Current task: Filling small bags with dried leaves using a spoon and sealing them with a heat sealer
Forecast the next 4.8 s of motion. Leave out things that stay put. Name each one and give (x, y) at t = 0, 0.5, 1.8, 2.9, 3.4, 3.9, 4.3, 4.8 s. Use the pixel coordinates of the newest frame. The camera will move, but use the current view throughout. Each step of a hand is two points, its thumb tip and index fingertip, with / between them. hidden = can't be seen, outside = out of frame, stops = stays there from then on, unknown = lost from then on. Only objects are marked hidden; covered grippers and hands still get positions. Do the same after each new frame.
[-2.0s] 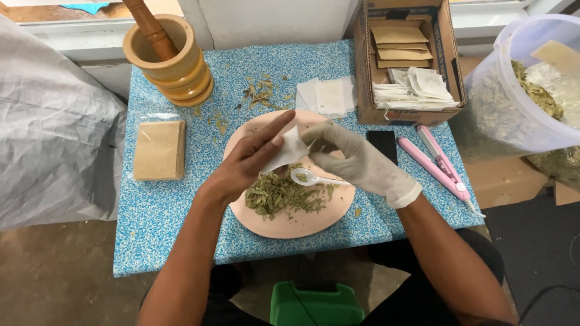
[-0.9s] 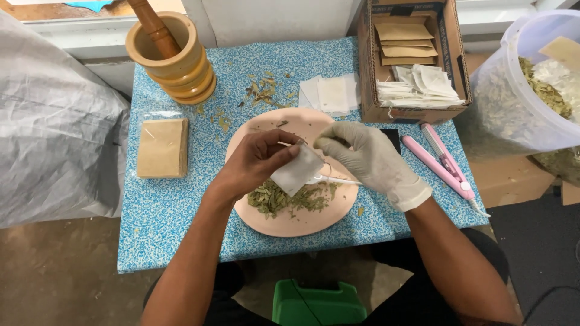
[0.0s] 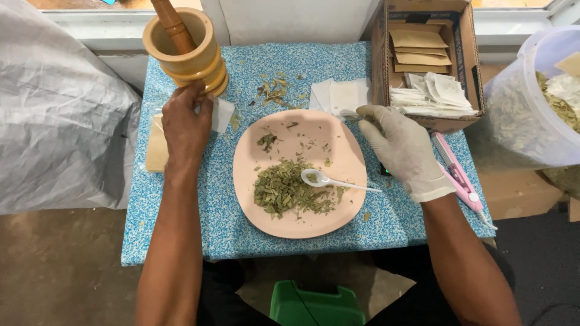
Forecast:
white tea bag with string: hidden hidden (345, 81) (318, 113) (289, 121) (301, 127) (315, 131) (317, 134)
white empty tea bag: hidden hidden hidden hidden (347, 73) (350, 95) stops
left hand: (207, 96)/(204, 84) (313, 156)/(317, 154) (290, 132)/(295, 122) (316, 132)/(311, 104) (287, 113)/(285, 109) (294, 119)/(297, 117) (306, 133)/(313, 125) (307, 137)/(315, 127)
right hand: (360, 123)/(360, 111) (340, 106)/(341, 96) (362, 66)/(366, 71) (327, 110)/(324, 108) (354, 67)/(356, 65) (339, 103)/(324, 85) (314, 137)/(319, 116) (317, 146)/(314, 137)

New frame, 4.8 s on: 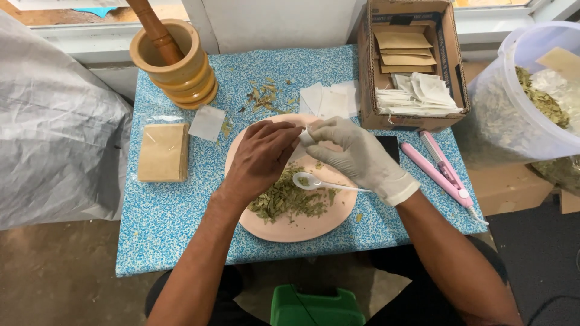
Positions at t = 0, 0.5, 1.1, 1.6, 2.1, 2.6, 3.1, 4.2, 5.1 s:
white tea bag with string: (305, 139) (306, 138) (307, 147) (306, 145) (310, 146) (299, 161) (296, 152) (298, 158) (295, 147)
left hand: (296, 142)/(304, 132) (297, 148)/(306, 123) (302, 155)/(315, 127) (304, 153)/(299, 144) (299, 146)/(304, 147) (302, 152)/(313, 145) (305, 160)/(304, 141) (303, 167)/(314, 143) (315, 175)/(301, 119)
right hand: (306, 150)/(303, 142) (310, 136)/(305, 136) (324, 139)/(321, 132) (313, 154)/(308, 143) (318, 140)/(319, 139) (308, 142)/(306, 148) (306, 171)/(297, 157) (308, 152)/(304, 154) (305, 158)/(297, 144)

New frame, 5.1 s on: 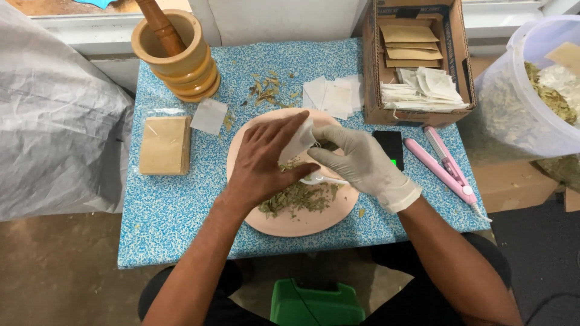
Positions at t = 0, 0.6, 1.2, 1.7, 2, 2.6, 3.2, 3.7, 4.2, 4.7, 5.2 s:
white tea bag with string: (298, 141) (287, 153) (273, 154) (275, 156) (276, 157) (278, 161) (286, 157) (263, 137) (261, 140) (245, 140) (262, 161)
white plastic spoon: (320, 178) (320, 178) (319, 177) (330, 159) (314, 163) (319, 150) (303, 143) (319, 157) (292, 215) (303, 183) (325, 167)
left hand: (318, 169)/(305, 113) (297, 164)/(298, 135) (281, 165)/(280, 135) (280, 168)/(278, 142) (280, 169)/(280, 142) (283, 174)/(281, 146) (293, 167)/(293, 140) (275, 148)/(278, 121) (273, 133)/(281, 115) (264, 141)/(264, 118) (270, 174)/(275, 147)
right hand: (309, 152)/(300, 138) (310, 163)/(295, 149) (335, 183)/(340, 172) (346, 161)/(344, 159) (328, 159)/(331, 159) (337, 148)/(330, 146) (343, 124)/(336, 142) (342, 144)/(337, 146) (307, 210)/(299, 204) (318, 181)/(311, 174) (344, 165)/(334, 160)

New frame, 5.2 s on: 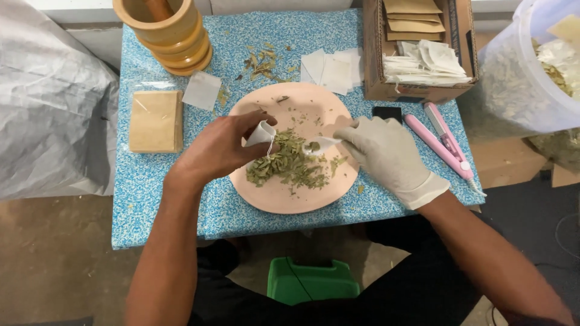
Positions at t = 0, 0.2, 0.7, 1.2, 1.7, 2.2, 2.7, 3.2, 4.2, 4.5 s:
white tea bag with string: (260, 137) (259, 136) (250, 135) (252, 137) (262, 149) (279, 148) (273, 141) (248, 128) (276, 144) (283, 146)
white plastic spoon: (324, 143) (327, 136) (347, 175) (314, 162) (314, 143) (314, 134) (298, 123) (312, 127) (320, 132) (316, 134)
left hand: (270, 150)/(274, 123) (271, 150)/(273, 121) (265, 149)/(265, 122) (264, 155)/(268, 128) (274, 164)/(274, 135) (286, 160)/(288, 129) (280, 153)/(287, 125) (254, 139)/(258, 104) (279, 156)/(283, 126) (288, 156)/(294, 126)
right hand: (344, 142)/(334, 137) (349, 136)/(340, 130) (363, 163)/(350, 163) (333, 157)/(323, 150) (333, 139)/(323, 134) (339, 126)/(328, 125) (332, 115)/(324, 120) (328, 123)/(328, 124) (341, 126)/(330, 122) (336, 123)/(321, 121)

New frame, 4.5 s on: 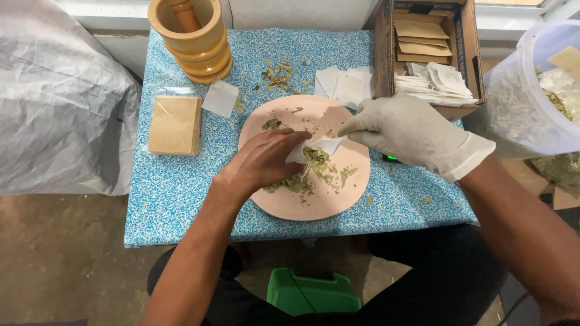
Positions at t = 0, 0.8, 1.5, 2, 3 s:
white tea bag with string: (296, 154) (297, 151) (283, 123) (305, 122) (323, 121)
white plastic spoon: (332, 143) (324, 131) (320, 167) stops
left hand: (301, 164)/(308, 135) (302, 162)/(311, 134) (292, 135)/(295, 96) (308, 131)/(312, 88) (325, 138)/(320, 85)
right hand: (351, 134)/(336, 131) (377, 117)/(367, 135) (335, 172)/(333, 159) (315, 148)/(329, 129) (333, 121)/(333, 117)

